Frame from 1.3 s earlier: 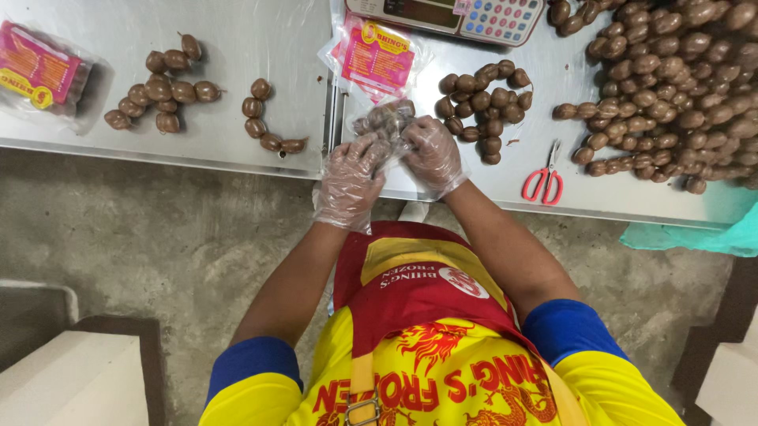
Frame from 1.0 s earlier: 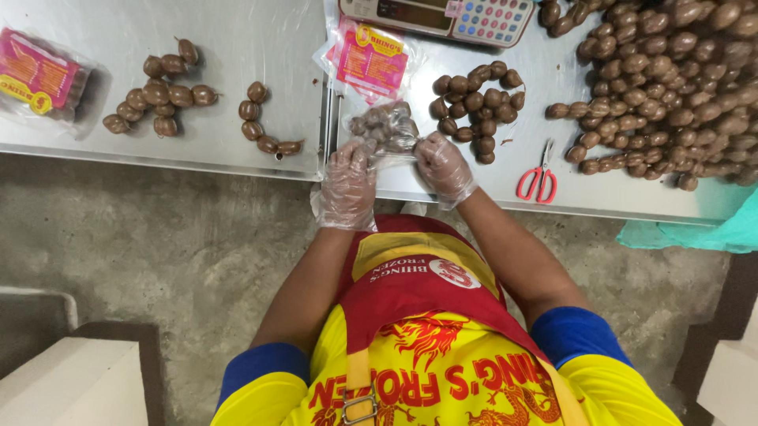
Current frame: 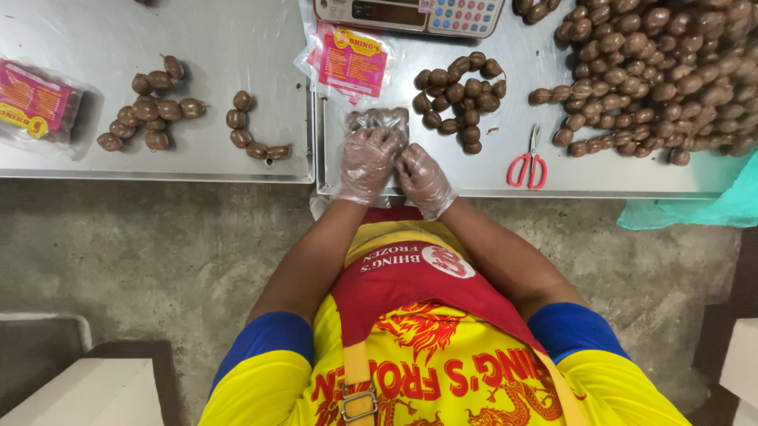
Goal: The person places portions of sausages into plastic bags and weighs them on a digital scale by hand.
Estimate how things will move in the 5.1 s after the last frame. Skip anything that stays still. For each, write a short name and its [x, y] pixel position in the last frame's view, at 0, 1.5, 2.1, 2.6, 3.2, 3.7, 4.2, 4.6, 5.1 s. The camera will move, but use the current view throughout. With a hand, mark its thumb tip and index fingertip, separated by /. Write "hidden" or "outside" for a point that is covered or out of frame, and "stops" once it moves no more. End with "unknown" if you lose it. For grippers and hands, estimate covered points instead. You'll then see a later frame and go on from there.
filled sausage bag with pink label: [378, 130] [386, 144] outside outside outside outside outside [21, 92] [21, 92]
string of brown sausages: [150, 109] [150, 109] [150, 109] [150, 109] [150, 109] [150, 109] [150, 109] [150, 109] [206, 79]
left hand: [394, 147]/[400, 135] [343, 119]/[354, 103] outside outside outside outside outside [10, 140]/[5, 144] [233, 105]/[211, 78]
right hand: [401, 166]/[397, 164] [421, 127]/[402, 116] [451, 138]/[448, 134] [455, 144]/[447, 137] [450, 139]/[447, 139] [455, 134]/[454, 134] [467, 129]/[467, 128] [465, 139]/[467, 139] [464, 135]/[467, 134]

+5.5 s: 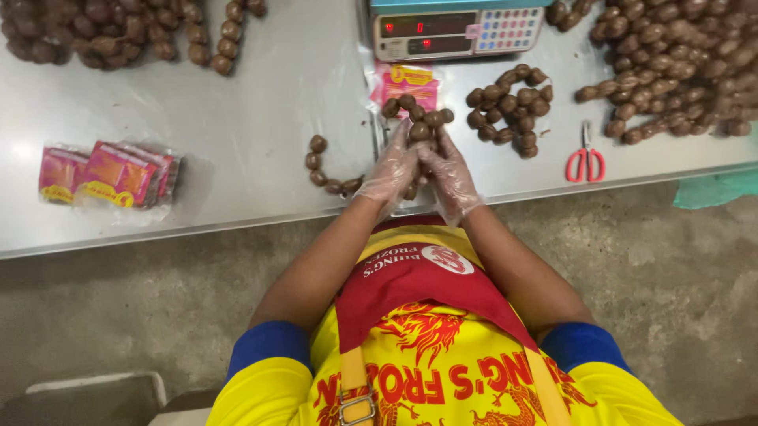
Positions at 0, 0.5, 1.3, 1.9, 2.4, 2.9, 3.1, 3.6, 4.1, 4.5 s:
string of brown sausages: [418, 130] [422, 177] [425, 165] [420, 165] [424, 163] [431, 162] [425, 159] stops
plastic bag with pink label: [409, 88] [409, 88] [409, 88] [409, 88] [409, 88] [409, 88] [409, 88] [409, 88] [389, 81] [403, 89]
left hand: [434, 141]/[417, 109] [378, 193]/[373, 166] [403, 202]/[405, 170] [412, 197]/[393, 164] [418, 158]/[392, 163] [416, 184]/[433, 170] [394, 123]/[387, 118] [404, 118]/[393, 109] [390, 93]/[386, 92] [401, 106]/[400, 110]
right hand: [423, 151]/[435, 118] [462, 180]/[466, 167] [432, 165]/[445, 154] [430, 193]/[434, 152] [431, 194]/[438, 150] [428, 189]/[444, 158] [435, 190]/[453, 158] [449, 152]/[459, 137] [450, 145]/[459, 133] [438, 131]/[464, 76]

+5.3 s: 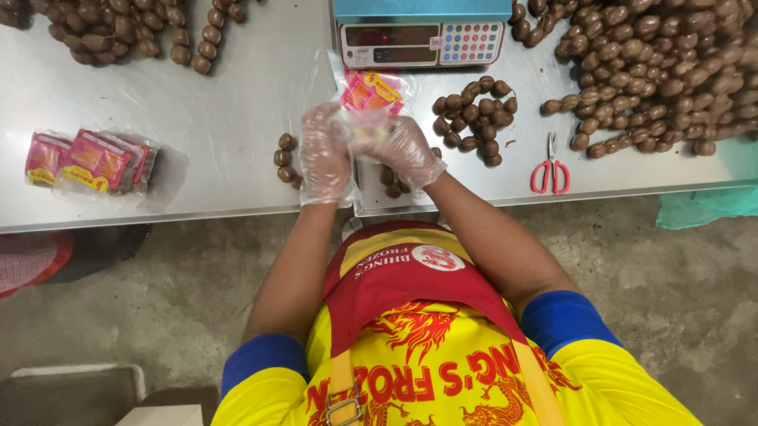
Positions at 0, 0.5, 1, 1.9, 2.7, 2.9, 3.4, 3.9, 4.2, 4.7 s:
string of brown sausages: [397, 180] [397, 180] [397, 180] [397, 180] [405, 176] [407, 177] [402, 177] [399, 167] [399, 159] [392, 145]
plastic bag with pink label: [367, 123] [377, 92] [397, 226] [397, 142] [403, 148] [404, 149] [396, 152] stops
left hand: [343, 126]/[343, 105] [357, 133]/[369, 118] [382, 216]/[386, 225] [389, 148]/[372, 142] [398, 175]/[384, 155] [395, 168]/[378, 152] [392, 202]/[391, 170] [390, 196]/[397, 167] [384, 180]/[394, 158] [375, 177]/[388, 155]
right hand: [367, 134]/[365, 128] [420, 96]/[411, 106] [418, 217]/[414, 221] [423, 170]/[423, 160] [412, 169]/[422, 166] [409, 181]/[424, 164] [410, 181]/[419, 156] [407, 198]/[403, 166] [401, 186]/[401, 158] [411, 174]/[410, 155]

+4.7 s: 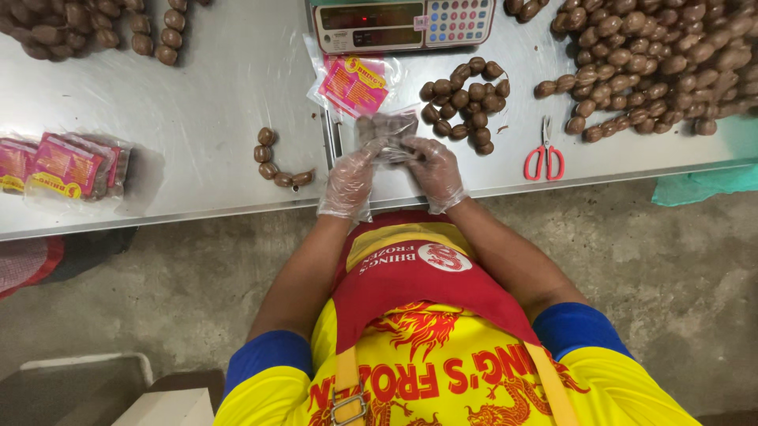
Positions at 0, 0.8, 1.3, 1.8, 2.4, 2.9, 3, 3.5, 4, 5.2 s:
string of brown sausages: [386, 131] [383, 138] [378, 135] [374, 131] [380, 133] [369, 143] [374, 160] hidden hidden hidden
plastic bag with pink label: [386, 134] [383, 143] [377, 138] [374, 137] [379, 137] [368, 150] [370, 163] [370, 156] [139, 213] [56, 180]
left hand: [369, 165]/[382, 142] [373, 179]/[383, 163] [365, 174]/[367, 152] [357, 166]/[364, 147] [371, 171]/[382, 155] [349, 156]/[358, 144] [343, 156]/[350, 147] [384, 158]/[372, 145] [122, 186]/[130, 183] [364, 133]/[368, 120]
right hand: [406, 161]/[405, 141] [394, 174]/[402, 166] [410, 156]/[405, 153] [406, 165]/[403, 155] [393, 161]/[387, 147] [408, 153]/[396, 151] [406, 150]/[394, 146] [415, 137]/[408, 130] [415, 184]/[406, 184] [435, 179]/[426, 178]

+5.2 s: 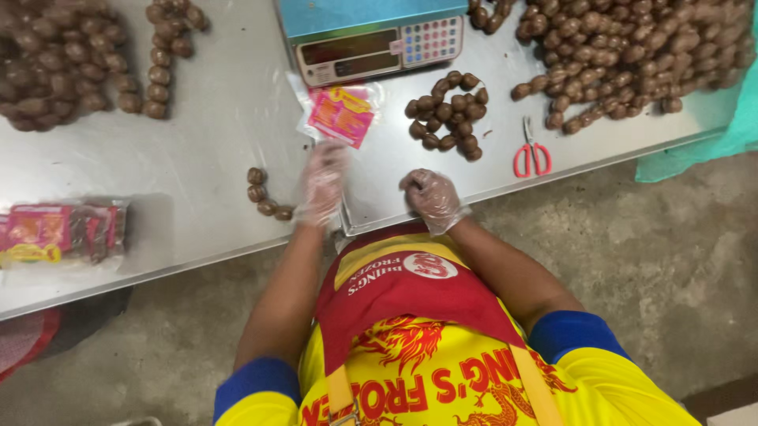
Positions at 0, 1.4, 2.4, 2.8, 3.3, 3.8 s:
string of brown sausages: [431, 110] [406, 146] [378, 13] outside outside outside
looped string of brown sausages: [458, 123] [448, 144] [458, 138] [454, 138] [452, 138] [444, 135]
left hand: [337, 153]/[340, 141] [401, 155]/[384, 144] outside outside outside [312, 1]/outside
right hand: [412, 187]/[404, 188] [473, 151]/[476, 145] [464, 155]/[471, 142] [463, 155]/[471, 141] [464, 153]/[472, 140] [431, 166]/[452, 127]

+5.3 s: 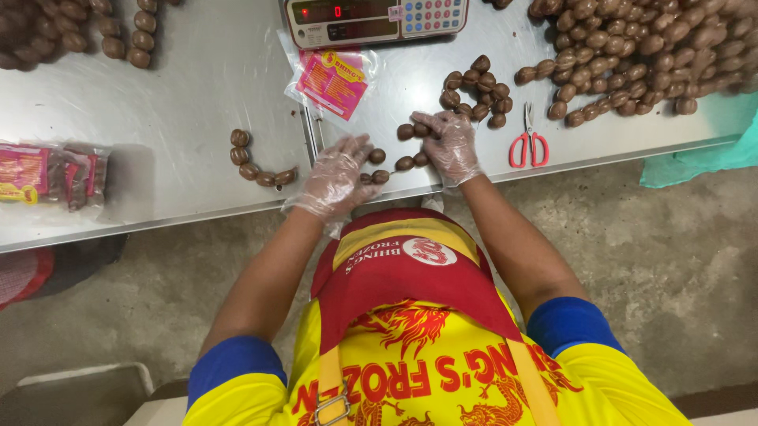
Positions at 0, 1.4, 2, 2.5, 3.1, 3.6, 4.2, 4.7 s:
short string of sausages: [249, 169] [249, 169] [249, 169] [249, 169] [257, 165] [258, 164] [261, 167] [265, 174]
red-handled scissors: [528, 142] [528, 142] [528, 142] [538, 135] [545, 149] [370, 183] [327, 161] [332, 159]
left hand: [376, 185]/[372, 142] [353, 123]/[345, 102] [337, 111]/[344, 107] [236, 122]/[229, 119] [265, 153]/[257, 141] [272, 154]/[266, 153] [275, 155]/[274, 156] [274, 161]/[277, 159]
right hand: [430, 143]/[416, 117] [418, 175]/[422, 159] [438, 153]/[437, 145] [515, 151]/[520, 133] [533, 161]/[547, 152] [331, 192]/[342, 190] [292, 170]/[297, 171] [296, 165]/[304, 175]

